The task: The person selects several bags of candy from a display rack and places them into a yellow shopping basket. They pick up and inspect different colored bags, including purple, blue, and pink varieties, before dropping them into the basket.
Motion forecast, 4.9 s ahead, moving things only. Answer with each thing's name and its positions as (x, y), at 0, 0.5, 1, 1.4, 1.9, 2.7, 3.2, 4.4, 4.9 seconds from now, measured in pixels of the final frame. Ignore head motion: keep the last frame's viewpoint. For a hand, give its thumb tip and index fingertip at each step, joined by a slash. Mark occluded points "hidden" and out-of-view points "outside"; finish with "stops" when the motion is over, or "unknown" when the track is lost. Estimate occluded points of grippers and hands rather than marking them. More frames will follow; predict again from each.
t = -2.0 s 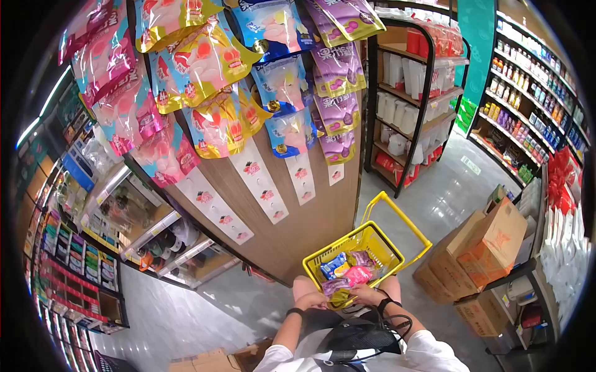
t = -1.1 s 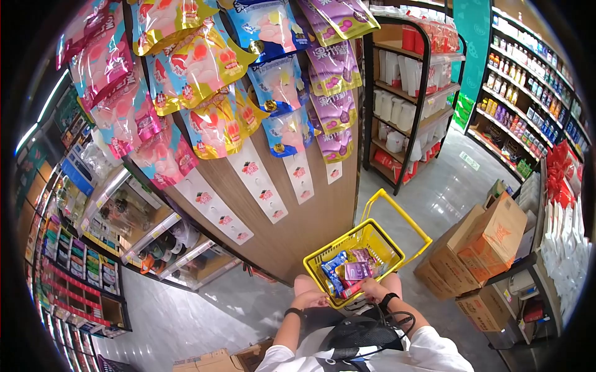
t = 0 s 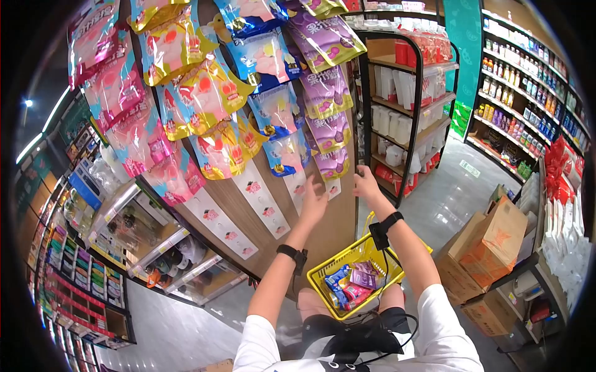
purple candy bag: (332, 162) (333, 168) (339, 169) (347, 171) (340, 176) (352, 271) (349, 275) (348, 292) (348, 292)
left hand: (326, 194)/(313, 176) (324, 183)/(320, 178) (330, 182)/(331, 178) (339, 185)/(338, 180) (335, 197)/(335, 194) (342, 282)/(338, 284) (342, 289)/(338, 291) (319, 310)/(322, 306) (270, 305)/(263, 302)
right hand: (354, 176)/(356, 168) (352, 169)/(352, 169) (362, 165)/(361, 166) (371, 169)/(369, 170) (370, 177)/(368, 179) (362, 289)/(359, 284) (364, 278)/(363, 280) (384, 273)/(380, 272) (464, 289)/(461, 287)

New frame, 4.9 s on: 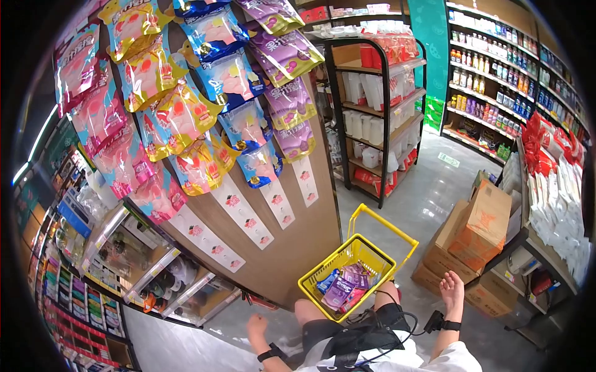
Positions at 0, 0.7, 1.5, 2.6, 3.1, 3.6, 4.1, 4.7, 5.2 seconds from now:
blue candy bag: (260, 166) (260, 166) (260, 166) (267, 161) (280, 174) (320, 255) (335, 285) (338, 279) (337, 284)
left hand: (265, 315)/(257, 313) (293, 310)/(288, 298) (262, 200)/(247, 191) (258, 187)/(251, 175) (277, 208)/(275, 202) (321, 265)/(322, 269) (329, 301)/(324, 306) (329, 288)/(328, 288) (309, 220)/(304, 206)
right hand: (453, 273)/(451, 272) (443, 270)/(440, 269) (310, 207)/(310, 206) (287, 163)/(288, 166) (305, 187)/(304, 182) (341, 258)/(341, 262) (349, 289)/(350, 294) (345, 279)/(341, 278) (331, 185)/(330, 182)

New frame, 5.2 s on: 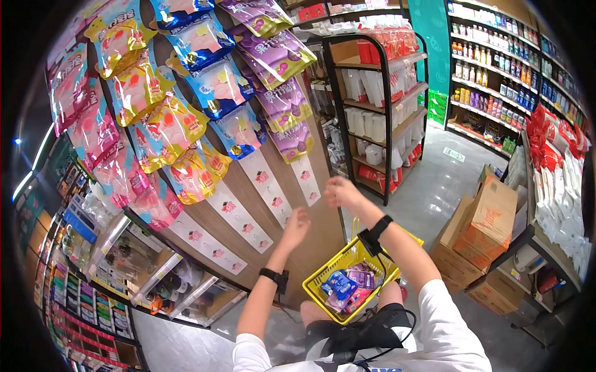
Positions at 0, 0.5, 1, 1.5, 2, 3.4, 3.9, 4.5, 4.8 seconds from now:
purple candy bag: (293, 141) (297, 143) (298, 145) (302, 146) (298, 163) (366, 272) stops
left hand: (308, 222)/(303, 208) (307, 179)/(290, 164) (294, 167)/(289, 158) (292, 168)/(292, 157) (292, 190)/(292, 182) (326, 322)/(322, 312) unknown
right hand: (328, 187)/(327, 184) (307, 150)/(320, 140) (316, 147)/(317, 142) (321, 157)/(321, 148) (318, 175)/(318, 165) (384, 287)/(387, 285) (443, 255)/(443, 254) (379, 308)/(382, 301) (380, 304)/(384, 292)

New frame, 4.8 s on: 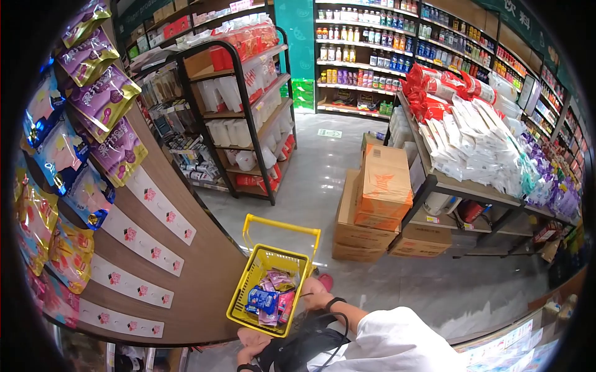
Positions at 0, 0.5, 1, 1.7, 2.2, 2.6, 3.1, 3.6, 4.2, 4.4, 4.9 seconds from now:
yellow candy bag: (70, 258) (70, 258) (70, 258) (70, 258) (70, 258) (70, 258) (70, 258) (70, 258) (70, 258) (70, 258) (65, 270)
left hand: (270, 342)/(257, 337) (269, 340)/(258, 336) (269, 339)/(257, 336) (269, 341)/(259, 335) (269, 341)/(259, 336) (268, 341)/(258, 336) (268, 340)/(258, 336) (265, 342)/(258, 336) (109, 305)/(94, 293) (93, 303)/(83, 289) (82, 328)/(71, 306)
right hand: (307, 304)/(305, 291) (310, 306)/(310, 293) (305, 303)/(303, 294) (309, 307)/(311, 288) (308, 307)/(312, 287) (307, 305)/(313, 291) (307, 307)/(312, 290) (306, 299)/(306, 295) (188, 242)/(187, 241) (126, 267)/(124, 259) (68, 281)/(74, 278)

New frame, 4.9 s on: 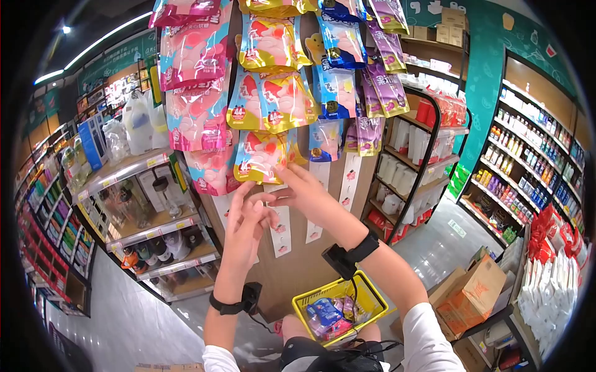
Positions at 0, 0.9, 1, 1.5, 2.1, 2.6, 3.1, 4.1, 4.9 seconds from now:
yellow candy bag: (261, 156) (289, 182) (302, 198) (337, 276) (338, 304) (349, 304) stops
pink candy bag: (213, 171) (213, 171) (213, 171) (213, 171) (213, 171) (213, 171) (215, 167) (314, 246) (328, 309)
left hand: (258, 205)/(256, 182) (294, 249)/(297, 228) (300, 260)/(304, 244) (317, 314)/(315, 305) (312, 311)/(311, 304) (229, 219)/(229, 211) (214, 194)/(216, 193) (291, 273)/(293, 273) (305, 321)/(308, 320)
right hand: (280, 167)/(274, 169) (310, 207)/(304, 201) (320, 226)/(314, 217) (346, 290)/(348, 291) (345, 311)/(346, 313) (422, 282)/(418, 280) (429, 316)/(424, 316) (427, 317)/(423, 317) (423, 322)/(419, 322)

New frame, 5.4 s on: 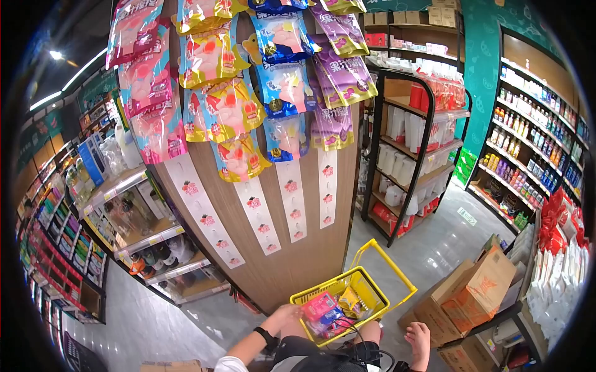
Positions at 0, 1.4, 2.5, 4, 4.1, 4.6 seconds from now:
yellow candy bag: (239, 156) (234, 159) (241, 175) (318, 310) stops
left hand: (298, 307)/(301, 308) (230, 183)/(232, 182) (231, 206)/(232, 203) (310, 306)/(311, 308) (305, 302)/(307, 303) (307, 265)/(308, 266)
right hand: (416, 325)/(413, 325) (414, 327)/(411, 327) (412, 326)/(409, 327) (404, 332)/(402, 333) (404, 332)/(402, 333) (378, 302)/(378, 300)

